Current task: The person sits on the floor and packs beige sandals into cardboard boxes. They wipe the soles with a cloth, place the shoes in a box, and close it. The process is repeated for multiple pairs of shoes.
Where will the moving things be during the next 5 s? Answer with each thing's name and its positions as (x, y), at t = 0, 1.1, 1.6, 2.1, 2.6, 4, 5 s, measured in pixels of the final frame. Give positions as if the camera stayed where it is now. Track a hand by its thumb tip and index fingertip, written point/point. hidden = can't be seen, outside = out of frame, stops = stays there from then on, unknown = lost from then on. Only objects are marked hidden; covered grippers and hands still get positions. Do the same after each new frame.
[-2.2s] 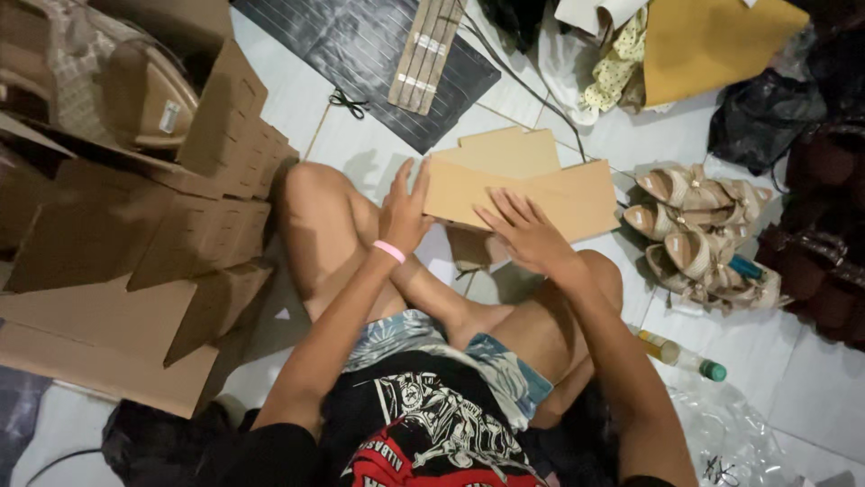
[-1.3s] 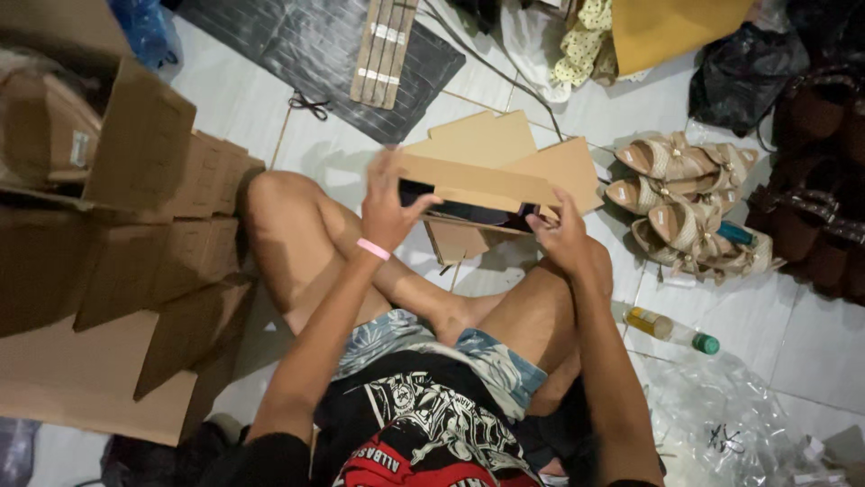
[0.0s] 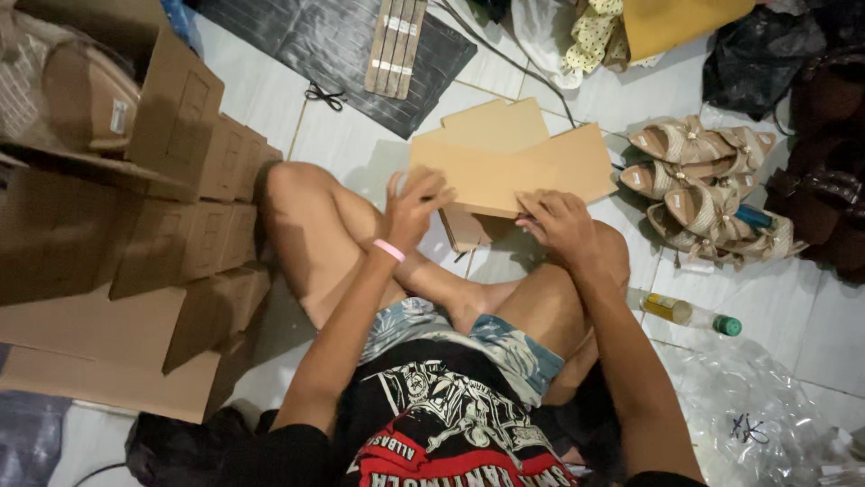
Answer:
closed brown cardboard shoe box: (484, 183) (485, 177) (482, 176) (468, 179) (368, 217) hidden hidden
brown cardboard box with open lid: hidden hidden hidden hidden hidden (511, 179) (508, 198)
left hand: (425, 204)/(455, 188) (441, 211)/(458, 194) (444, 216)/(455, 193) (458, 219)/(468, 199) (402, 282)/(322, 245) (502, 237)/(513, 223) (454, 199)/(468, 174)
right hand: (526, 232)/(523, 208) (516, 215)/(509, 194) (535, 222)/(504, 198) (496, 214)/(497, 151) (419, 316)/(440, 218) (533, 248)/(533, 236) (508, 194)/(529, 186)

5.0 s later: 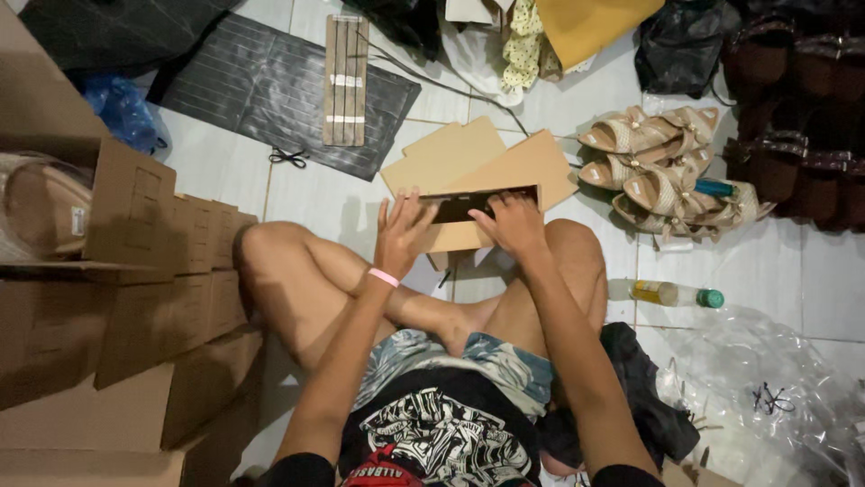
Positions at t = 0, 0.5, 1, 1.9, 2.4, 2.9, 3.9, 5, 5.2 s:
brown cardboard box with open lid: (473, 216) (477, 220) (482, 215) (477, 185) stops
blue lighter: (714, 188) (714, 188) (714, 188) (714, 188) (703, 191) (740, 336) (738, 282) stops
small bottle with green cap: (673, 294) (673, 294) (673, 294) (673, 294) (673, 294) (673, 294) (689, 311) (699, 323) (699, 323)
beige sandal with bow: hidden hidden hidden hidden hidden (673, 192) (673, 192) (673, 192) (683, 177)
left hand: (423, 228)/(430, 202) (431, 220)/(430, 206) (436, 211)/(431, 200) (386, 170)/(382, 158) (392, 204)/(390, 198) (390, 204)/(388, 203) (386, 207)/(387, 203) (371, 207)/(374, 203) (377, 217)/(379, 212)
right hand: (473, 212)/(492, 202) (530, 217)/(536, 204) (520, 209)/(543, 179) (569, 188)/(582, 178) (721, 205)/(736, 194) (743, 344)/(767, 348) (721, 303)/(718, 294) (672, 178)/(651, 177) (688, 159)/(684, 155)

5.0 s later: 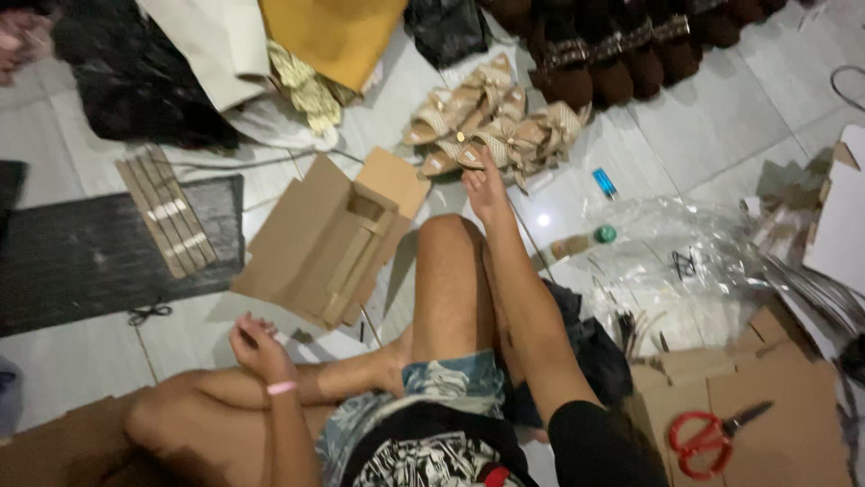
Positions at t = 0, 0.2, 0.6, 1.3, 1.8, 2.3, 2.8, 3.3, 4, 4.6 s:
beige sandal with bow: (545, 133) (545, 133) (603, 138) (299, 312) (272, 342) (274, 354) (280, 374) (281, 407) (173, 427) (343, 397)
beige sandal with bow: (497, 146) (497, 133) (529, 176) (402, 319) (393, 338) (396, 348) (398, 375) (413, 393) (415, 372) (297, 364)
left hand: (243, 317)/(247, 309) (255, 322)/(256, 315) (267, 320)/(267, 314) (310, 346)/(274, 279) (240, 394)/(240, 302) (249, 410)/(237, 315) (234, 446)/(233, 338) outside/(215, 370) (178, 440)/(145, 396) (314, 402)/(210, 348)
right hand: (486, 141)/(476, 145) (487, 118)/(486, 115) (502, 188)/(509, 180) (458, 317)/(433, 305) (450, 325)/(426, 318) (456, 331)/(433, 324) (435, 378)/(440, 358) (441, 405)/(456, 376) (477, 351)/(478, 347) (371, 416)/(371, 399)

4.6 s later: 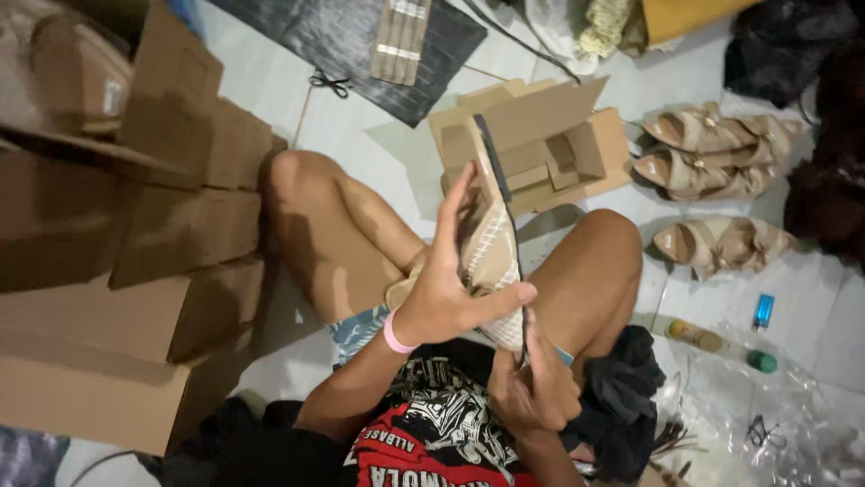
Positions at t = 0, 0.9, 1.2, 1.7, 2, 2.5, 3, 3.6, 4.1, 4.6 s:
blue lighter: (764, 311) (764, 311) (764, 311) (764, 311) (764, 311) (773, 311) outside (575, 281) (550, 281) (543, 269)
beige sandal with bow: (495, 243) (521, 271) (522, 270) (527, 283) (588, 276) (611, 251) (624, 225) (526, 179) (511, 184) (517, 213)
left hand: (529, 295)/(467, 172) (530, 368)/(477, 216) (531, 366)/(478, 214) (532, 330)/(523, 208) (600, 299)/(602, 244) (609, 295)/(605, 237) (635, 275)/(615, 249) (552, 240)/(543, 221) (533, 236)/(534, 222) (524, 244)/(538, 229)
right hand: (511, 337)/(535, 326) (514, 392)/(552, 375) (516, 390)/(553, 374) (599, 395)/(624, 380) outside (775, 314)/(783, 307) outside (587, 272)/(571, 265) (559, 267)/(552, 263) (556, 247)/(535, 278)

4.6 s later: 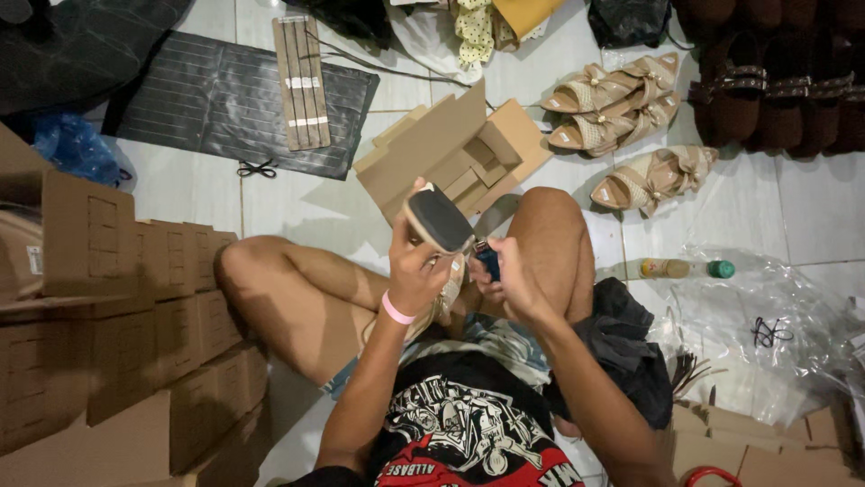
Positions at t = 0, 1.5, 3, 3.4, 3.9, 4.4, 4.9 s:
blue lighter: (488, 261) (483, 262) (544, 332) hidden hidden hidden hidden
beige sandal with bow: (437, 223) (436, 221) (505, 317) (495, 369) (499, 378) (475, 363) (480, 384)
left hand: (455, 247)/(458, 230) (451, 252)/(450, 237) (509, 338)/(510, 314) (507, 400)/(513, 372) (515, 409)/(524, 382) (446, 385)/(471, 369) (494, 390)/(469, 359)
right hand: (491, 238)/(483, 271) (478, 250)/(488, 274) (523, 342)/(528, 334) (513, 405)/(538, 381) (513, 405)/(533, 380) (502, 396)/(497, 376) (502, 420)/(516, 400)

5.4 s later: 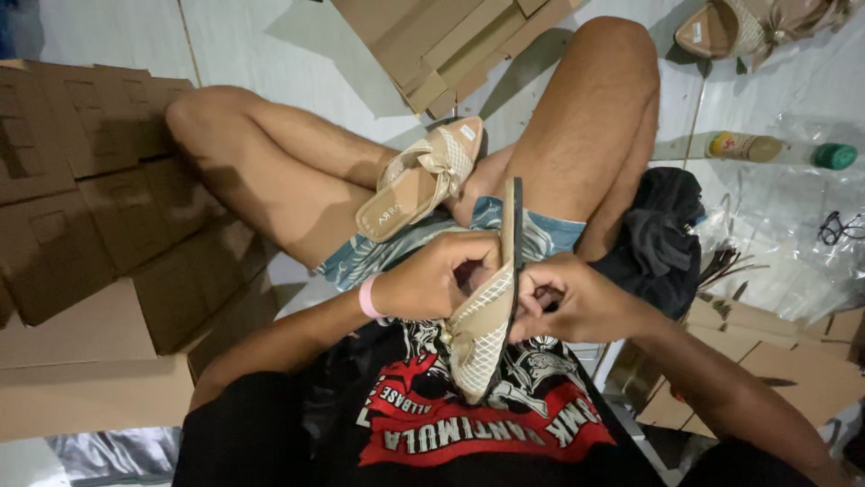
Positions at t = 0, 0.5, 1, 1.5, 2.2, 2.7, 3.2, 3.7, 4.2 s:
left hand: (498, 319)/(480, 288) (499, 308)/(463, 280) (498, 319)/(484, 289) (497, 320)/(478, 288) (480, 323)/(484, 291) (483, 331)/(506, 303) (479, 331)/(498, 302) (482, 346)/(508, 328) (473, 326)/(491, 301)
right hand: (511, 337)/(545, 314) (511, 335)/(546, 310) (509, 338)/(554, 315) (510, 342)/(550, 319) (498, 342)/(535, 319) (498, 343)/(544, 320) (503, 347)/(536, 320) (498, 361)/(523, 337) (493, 348)/(531, 326)

